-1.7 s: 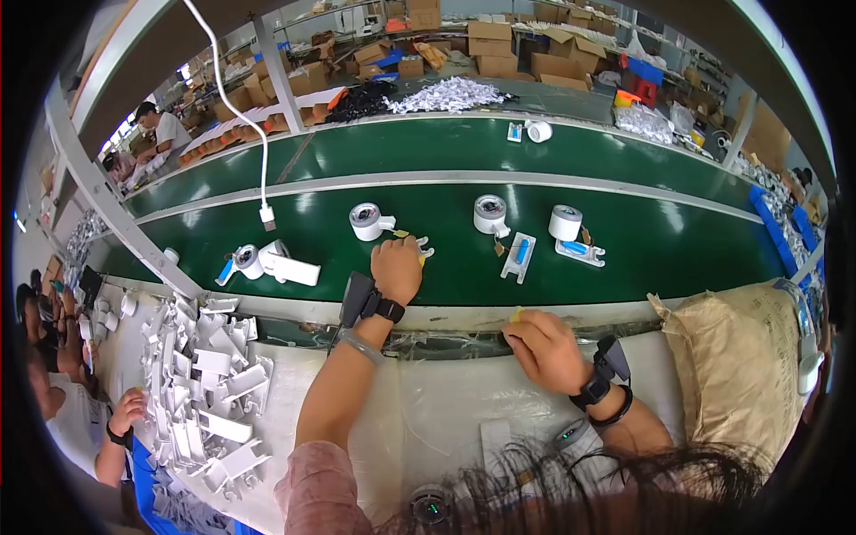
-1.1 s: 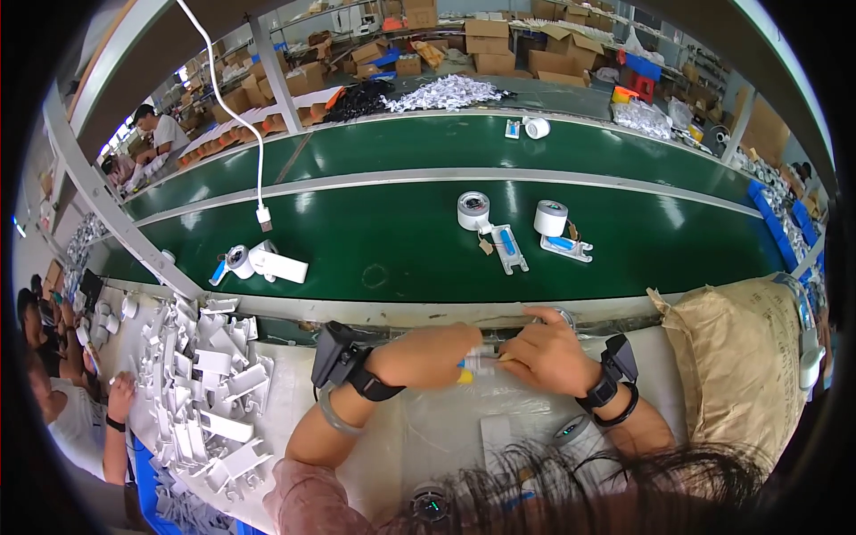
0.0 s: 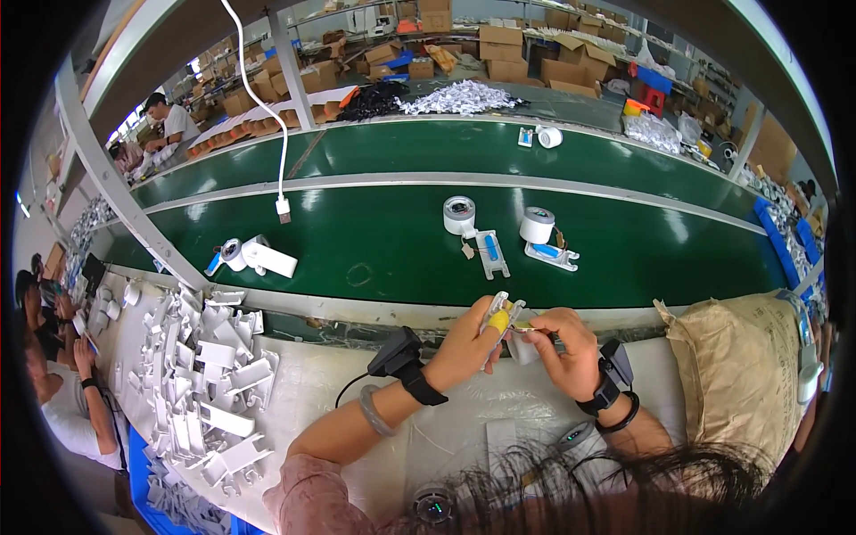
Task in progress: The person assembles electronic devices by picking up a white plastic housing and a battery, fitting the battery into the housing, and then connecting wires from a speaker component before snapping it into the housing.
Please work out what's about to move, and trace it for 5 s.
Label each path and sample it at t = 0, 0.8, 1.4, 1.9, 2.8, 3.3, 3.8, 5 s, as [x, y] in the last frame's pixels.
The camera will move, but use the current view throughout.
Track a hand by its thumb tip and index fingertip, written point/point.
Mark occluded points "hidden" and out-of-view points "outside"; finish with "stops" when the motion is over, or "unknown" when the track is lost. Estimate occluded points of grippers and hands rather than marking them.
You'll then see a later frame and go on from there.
white battery housing with wired round head: [500, 318] [520, 330] [520, 333] [521, 333] [520, 335] [524, 321] [548, 260] [510, 258]
white battery housing with wired round head: [487, 246] [487, 246] [487, 246] [487, 246] [487, 246] [487, 246] [399, 245] [520, 370]
left hand: [503, 315]/[509, 313] [507, 353]/[521, 312] [515, 355]/[523, 316] [517, 350]/[521, 317] [512, 347]/[527, 334] [510, 326]/[513, 309] [406, 282]/[400, 253] [506, 343]/[517, 353]
right hand: [532, 336]/[536, 327] [532, 349]/[532, 341] [533, 349]/[533, 341] [533, 349]/[532, 341] [532, 350]/[535, 346] [542, 323]/[547, 318] [557, 301]/[562, 266] [515, 383]/[498, 360]

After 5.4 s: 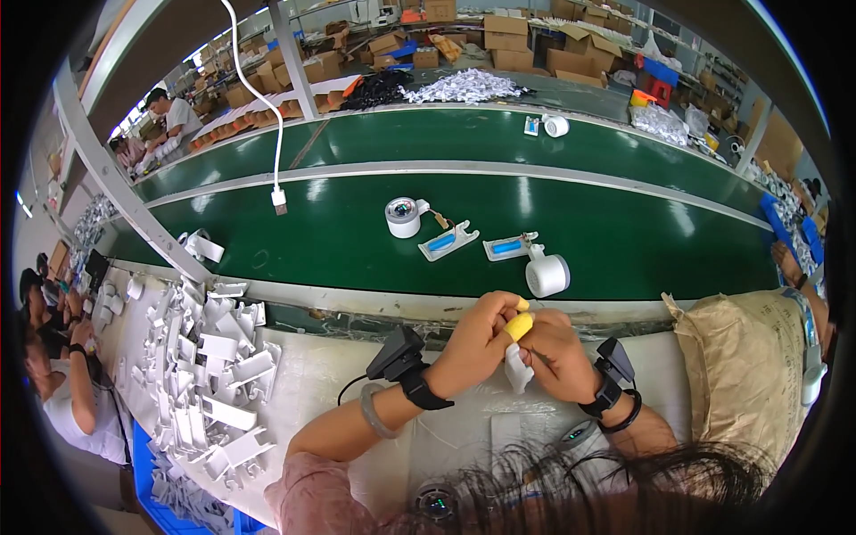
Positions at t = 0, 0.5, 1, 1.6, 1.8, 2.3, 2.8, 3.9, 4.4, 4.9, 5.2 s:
white battery housing with wired round head: [516, 361] [527, 327] [510, 313] [519, 320] [517, 321] [527, 328] [525, 330] [546, 289] [512, 265] stops
white battery housing with wired round head: [444, 239] [444, 239] [444, 239] [444, 239] [444, 239] [444, 239] [444, 239] [444, 239] [350, 243] [343, 247] [334, 247]
left hand: [520, 330]/[522, 308] [531, 346]/[535, 318] [510, 315]/[513, 297] [512, 331]/[521, 307] [511, 343]/[521, 306] [516, 354]/[532, 310] [516, 356]/[527, 321] [464, 272]/[466, 246] [355, 260]/[346, 249] [348, 266]/[332, 259] [338, 249]/[331, 246]
right hand: [523, 359]/[515, 349] [532, 365]/[535, 354] [547, 325]/[546, 314] [542, 335]/[544, 330] [539, 338]/[538, 336] [540, 339]/[541, 336] [537, 343]/[540, 338] [566, 287]/[571, 269] [546, 315]/[545, 298] [529, 333]/[526, 327] [528, 335]/[524, 330]

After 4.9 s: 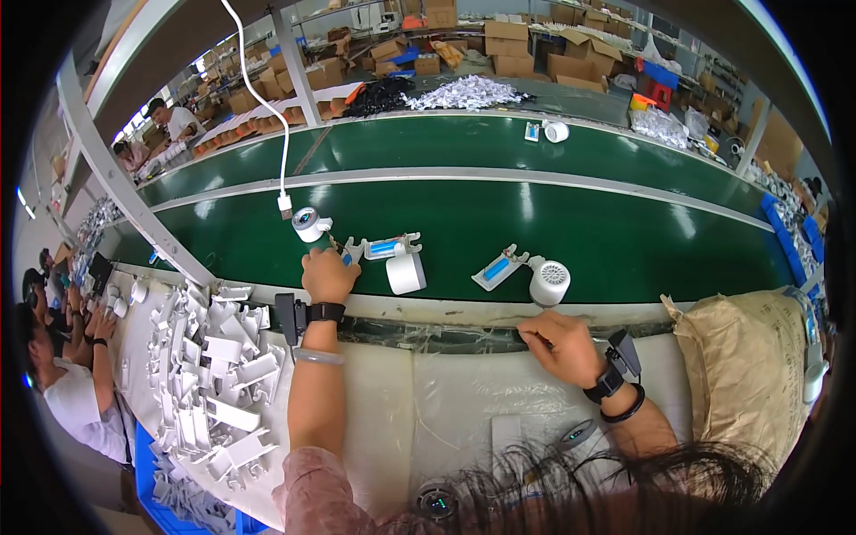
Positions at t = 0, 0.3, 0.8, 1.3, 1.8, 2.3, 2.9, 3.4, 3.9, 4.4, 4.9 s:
white battery housing with wired round head: [345, 250] [337, 250] [398, 214] [494, 367] [500, 302] [501, 308] [502, 305] [511, 316] [518, 321] stops
left hand: [350, 270]/[335, 263] [341, 253]/[334, 250] [378, 223]/[396, 204] [474, 383]/[483, 359] [487, 329]/[500, 296] [499, 329]/[509, 303] [505, 319]/[508, 309] [517, 342]/[522, 309] [520, 343]/[528, 302] [517, 348]/[533, 306] [518, 344]/[526, 295]
right hand: [529, 335]/[526, 329] [528, 337]/[524, 332] [537, 336]/[537, 313] [529, 356]/[533, 352] [521, 379]/[514, 366] [528, 360]/[535, 351] [543, 331]/[550, 328] [535, 340]/[540, 332] stops

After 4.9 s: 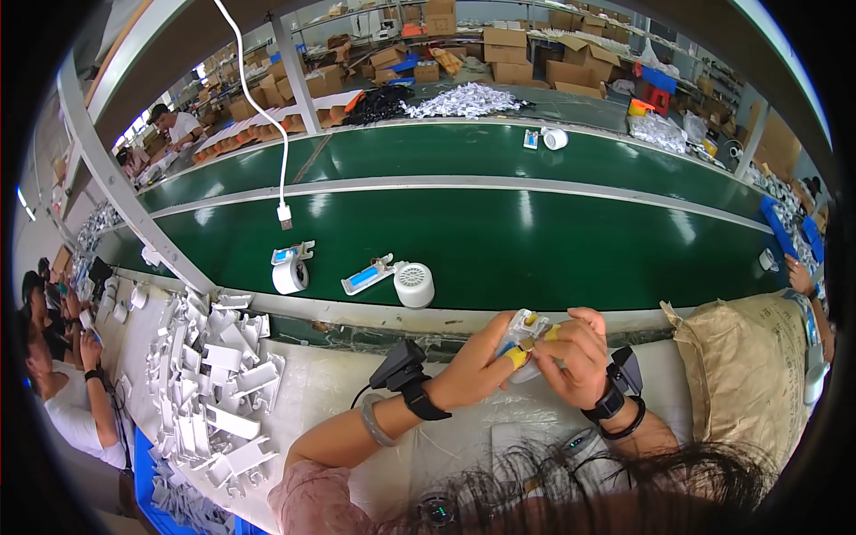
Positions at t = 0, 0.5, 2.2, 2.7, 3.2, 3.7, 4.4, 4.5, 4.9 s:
left hand: [518, 353]/[526, 305] [516, 361]/[528, 320] [519, 358]/[528, 331] [531, 358]/[536, 325] [528, 357]/[531, 334] [524, 354]/[533, 330] [534, 371]/[539, 328] stops

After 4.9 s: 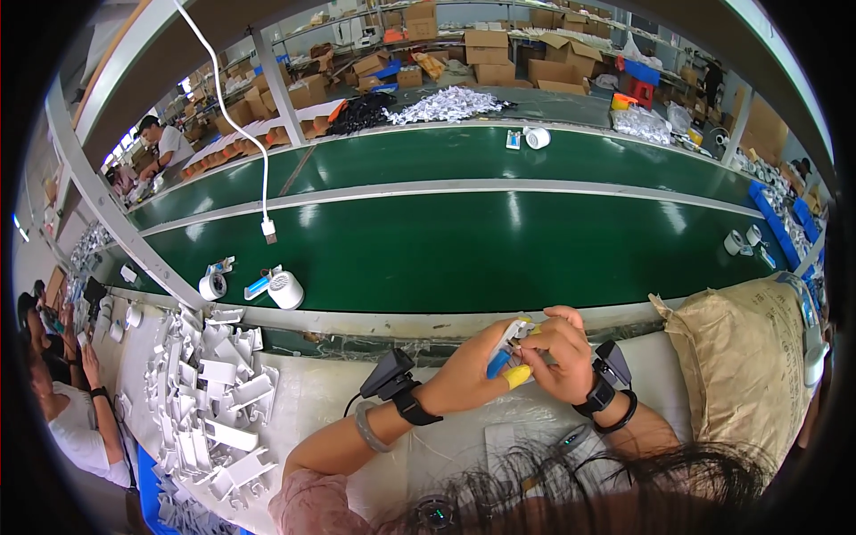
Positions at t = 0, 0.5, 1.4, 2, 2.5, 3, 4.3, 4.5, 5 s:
white battery housing with wired round head: [510, 345] [512, 343] [535, 359] [530, 366] [504, 331] [518, 342] stops
left hand: [522, 375]/[525, 325] [516, 363]/[518, 332] [534, 373]/[536, 358] [536, 373]/[535, 360] [508, 336]/[517, 325] [524, 358]/[522, 330] [519, 359]/[521, 319] [523, 367]/[519, 319] [526, 368]/[521, 316]

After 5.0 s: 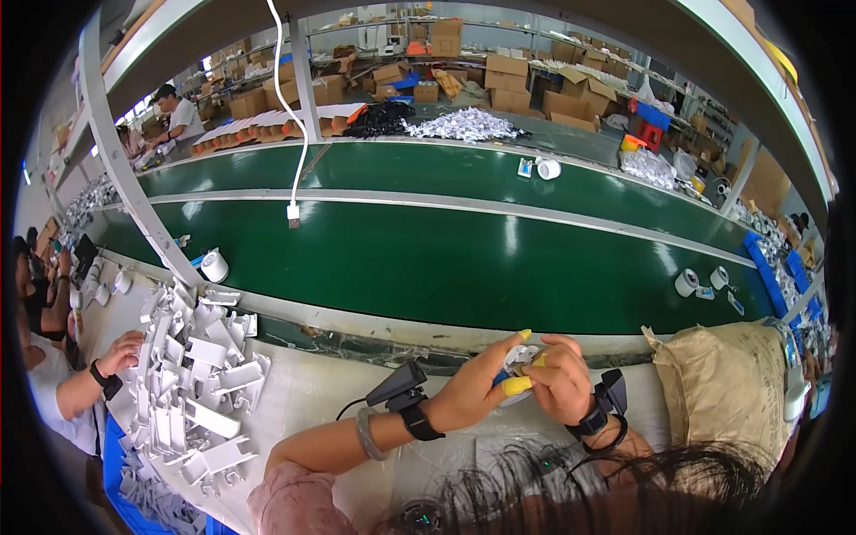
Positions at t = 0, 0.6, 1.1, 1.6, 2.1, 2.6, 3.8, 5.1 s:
white battery housing with wired round head: [518, 361] [519, 361] [517, 364] [488, 360] [462, 352] [413, 299] [408, 258] [408, 258]
white battery housing with wired round head: [492, 452] [492, 452] [492, 452] [492, 452] [492, 452] [492, 452] [495, 390] [489, 357]
left hand: [521, 382]/[522, 332] [517, 378]/[525, 339] [510, 376]/[520, 347] [490, 328]/[506, 331] [487, 346]/[486, 346] [410, 277]/[400, 266] [473, 353]/[498, 337] [502, 365]/[509, 353]
right hand: [525, 376]/[524, 368] [526, 376]/[524, 369] [522, 370]/[531, 366] [523, 359]/[533, 333] [530, 346]/[533, 321] [525, 346]/[529, 322] [518, 379]/[526, 368] [528, 367]/[543, 374]

